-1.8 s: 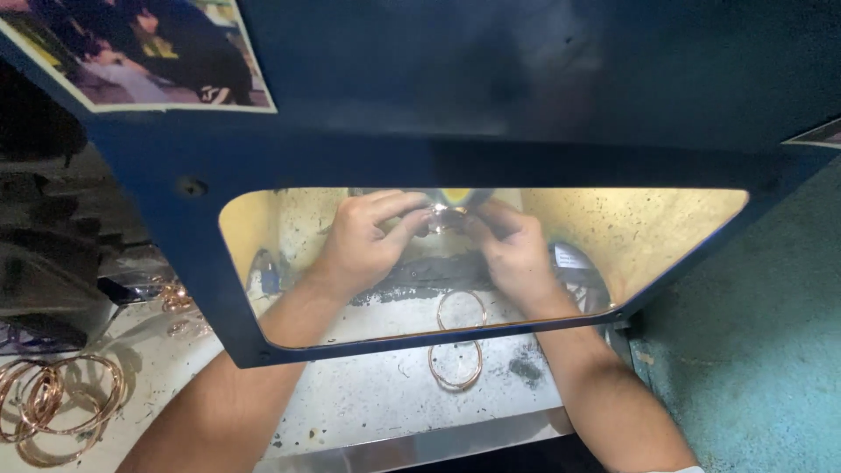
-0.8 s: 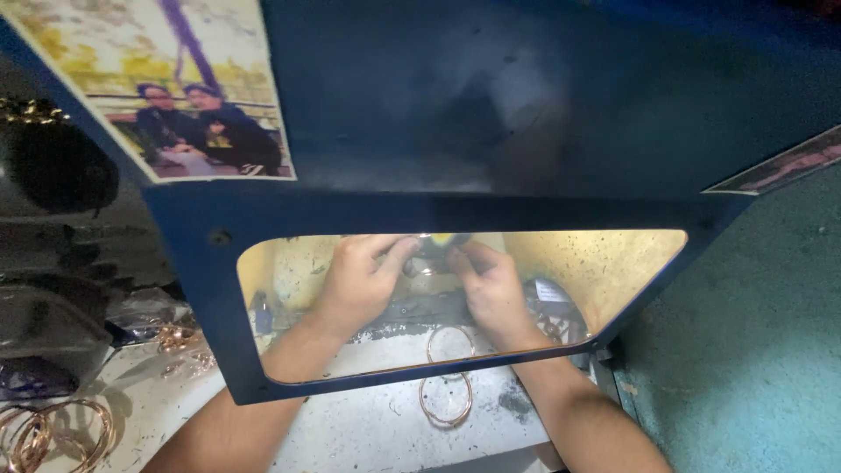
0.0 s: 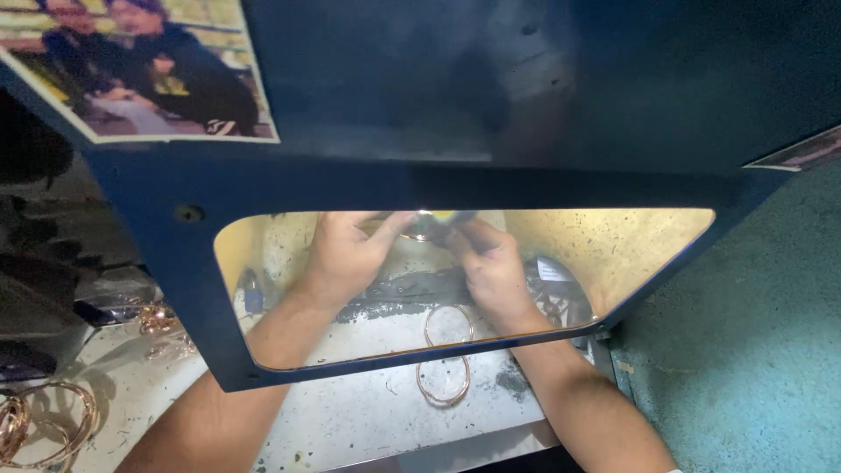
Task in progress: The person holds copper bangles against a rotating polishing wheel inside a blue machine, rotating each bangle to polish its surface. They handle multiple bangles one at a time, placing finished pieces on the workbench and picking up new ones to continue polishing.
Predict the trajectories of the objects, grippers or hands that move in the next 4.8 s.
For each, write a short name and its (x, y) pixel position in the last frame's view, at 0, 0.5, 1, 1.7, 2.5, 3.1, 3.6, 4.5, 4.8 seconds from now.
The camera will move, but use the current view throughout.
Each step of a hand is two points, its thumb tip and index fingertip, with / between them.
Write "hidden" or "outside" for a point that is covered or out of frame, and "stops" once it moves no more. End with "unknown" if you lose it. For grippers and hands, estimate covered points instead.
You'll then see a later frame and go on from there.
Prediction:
shiny copper bangle: (426, 226) (421, 232) (422, 229) (426, 228) (429, 232) (437, 243) (433, 230) (425, 240) (424, 237)
left hand: (412, 210)/(417, 206) (410, 209)/(411, 207) (406, 213)/(411, 204) (412, 223)/(423, 220) (418, 222)/(431, 218) (426, 246)/(435, 233) (421, 226)/(426, 217) (412, 225)/(418, 220) (404, 224)/(412, 218)
right hand: (438, 231)/(426, 219) (435, 227)/(424, 224) (439, 233)/(428, 226) (436, 229)/(424, 221) (444, 227)/(431, 222) (457, 246)/(453, 238) (449, 229)/(434, 225) stops

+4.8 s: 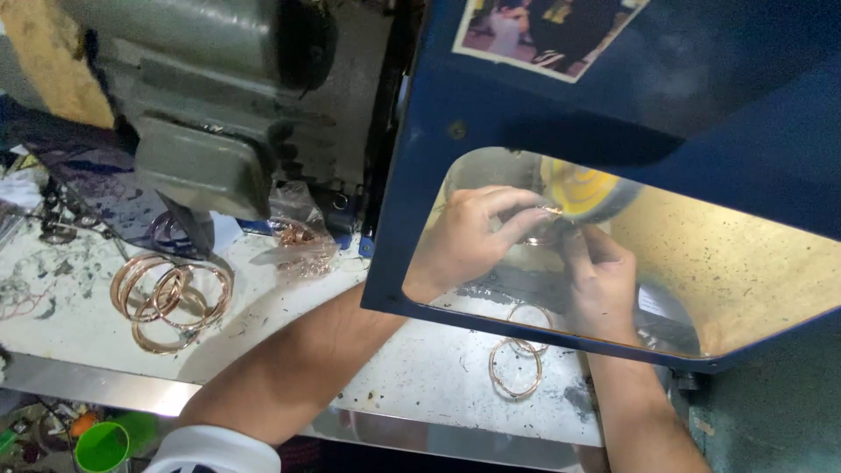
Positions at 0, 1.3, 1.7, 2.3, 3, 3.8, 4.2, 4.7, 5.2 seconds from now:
shiny copper bangle: (548, 227) (543, 225) (551, 227) (547, 223) (534, 232) (533, 237) (533, 236) (543, 231) (543, 232)
left hand: (546, 206)/(551, 204) (539, 207)/(551, 202) (540, 207)/(548, 203) (541, 202)/(553, 202) (515, 245)/(519, 208) (243, 287)/(201, 272) (388, 378)/(377, 365) (555, 205)/(526, 190) (549, 221)/(552, 208)
right hand: (563, 223)/(546, 225) (562, 228)/(551, 229) (562, 229)/(551, 227) (569, 228)/(553, 229) (561, 242)/(558, 232) (558, 247)/(556, 234) (558, 244)/(554, 232) (571, 235)/(562, 227) (570, 238)/(562, 226)

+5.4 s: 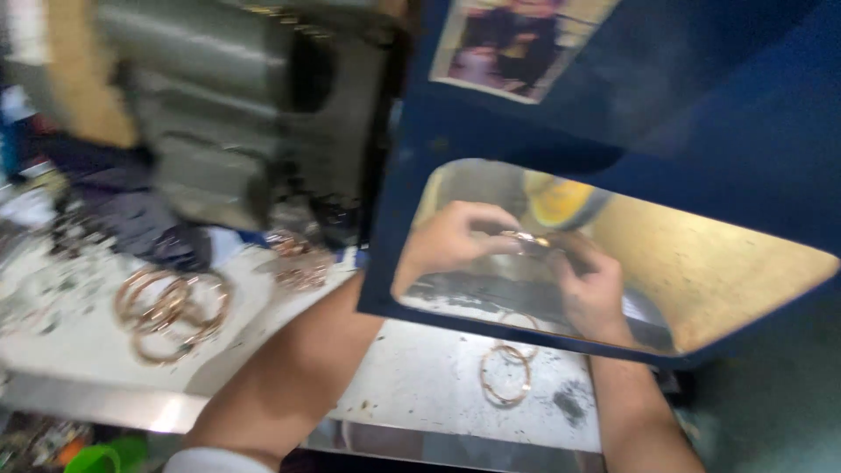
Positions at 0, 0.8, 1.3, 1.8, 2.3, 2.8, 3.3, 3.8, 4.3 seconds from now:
shiny copper bangle: (528, 243) (540, 234) (537, 231) (538, 225) (505, 217) (495, 194) (495, 194) (495, 202) (523, 228)
green polishing compound bar: hidden hidden hidden hidden hidden (531, 249) (541, 246) (576, 246) (555, 246)
left hand: (526, 244)/(531, 230) (534, 223)/(541, 214) (530, 217)/(533, 208) (529, 211)/(529, 201) (518, 222)/(520, 206) (506, 197)/(505, 185) (500, 199)/(502, 181) (503, 206)/(504, 186) (527, 233)/(532, 217)
right hand: (552, 250)/(546, 239) (556, 241)/(548, 225) (547, 234)/(541, 222) (541, 228)/(530, 230) (521, 261)/(524, 230) (523, 255)/(535, 227) (518, 240)/(525, 236) (549, 243)/(558, 228) (536, 254)/(539, 231)

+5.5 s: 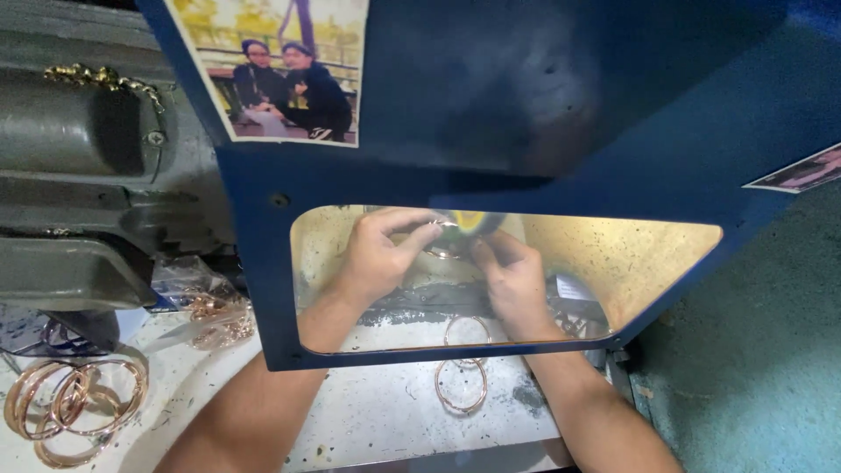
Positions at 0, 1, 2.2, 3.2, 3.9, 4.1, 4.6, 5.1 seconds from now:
left hand: (442, 227)/(443, 213) (441, 223)/(443, 211) (437, 222)/(441, 213) (447, 226)/(451, 220) (452, 229)/(455, 222) (445, 229)/(447, 220) (444, 251)/(447, 245) (442, 246)/(445, 238)
right hand: (465, 237)/(457, 228) (459, 234)/(445, 239) (457, 238)/(449, 227) (463, 236)/(449, 235) (469, 244)/(457, 229) (478, 246)/(468, 243) stops

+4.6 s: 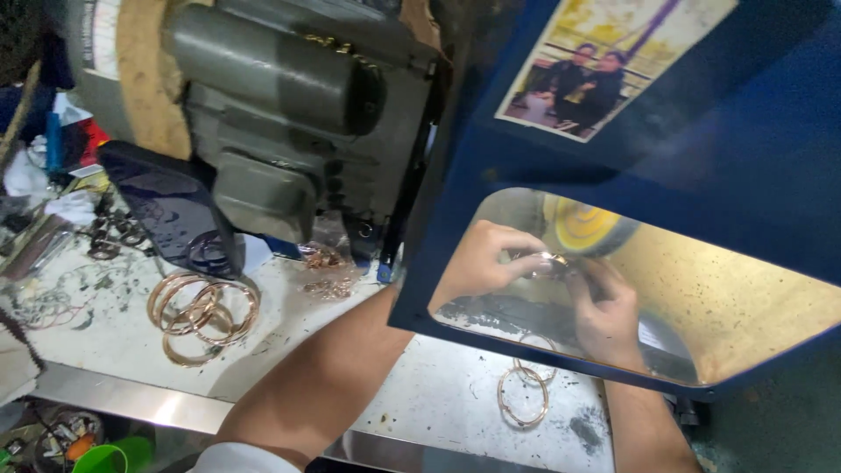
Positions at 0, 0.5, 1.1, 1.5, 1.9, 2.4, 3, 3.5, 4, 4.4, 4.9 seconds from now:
left hand: (550, 263)/(554, 258) (546, 258)/(550, 251) (553, 265)/(554, 253) (553, 266)/(555, 247) (552, 268)/(555, 254) (554, 247)/(555, 236) (556, 243)/(561, 237) (555, 239)/(564, 235) (551, 236)/(563, 233) (550, 238)/(563, 237) (551, 246)/(565, 245)
right hand: (570, 269)/(563, 261) (561, 272)/(561, 262) (564, 275)/(569, 260) (563, 275)/(564, 263) (564, 275)/(565, 260) (565, 263)/(560, 250) (560, 255)/(552, 246) (566, 259)/(560, 244) (562, 257)/(557, 242) (565, 261)/(562, 247) (571, 265)/(567, 251)

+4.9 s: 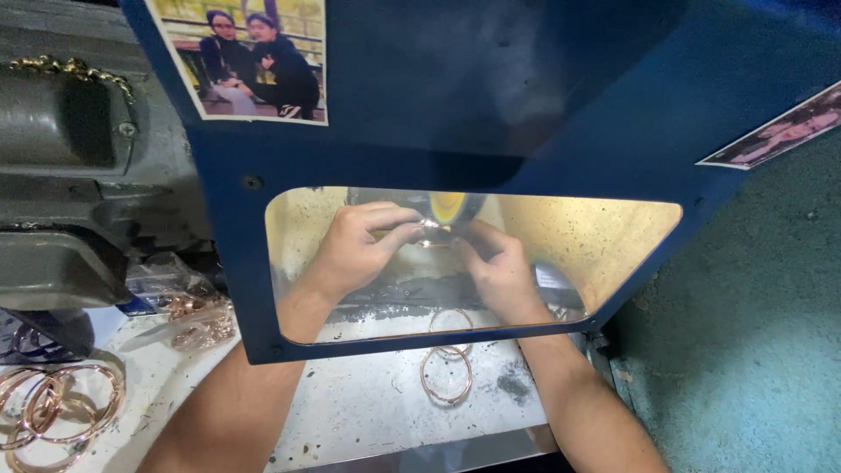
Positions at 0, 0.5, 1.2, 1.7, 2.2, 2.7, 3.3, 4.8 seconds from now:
left hand: (419, 224)/(432, 220) (423, 215)/(430, 215) (430, 242)/(441, 233) (419, 241)/(425, 223) (423, 238)/(430, 225) (415, 218)/(421, 209) (421, 212)/(430, 210) (432, 233)/(432, 226)
right hand: (450, 236)/(444, 223) (444, 231)/(435, 225) (458, 253)/(461, 241) (455, 252)/(455, 243) (459, 242)/(454, 234) (443, 230)/(437, 224) (444, 226)/(437, 221) (434, 232)/(429, 230)

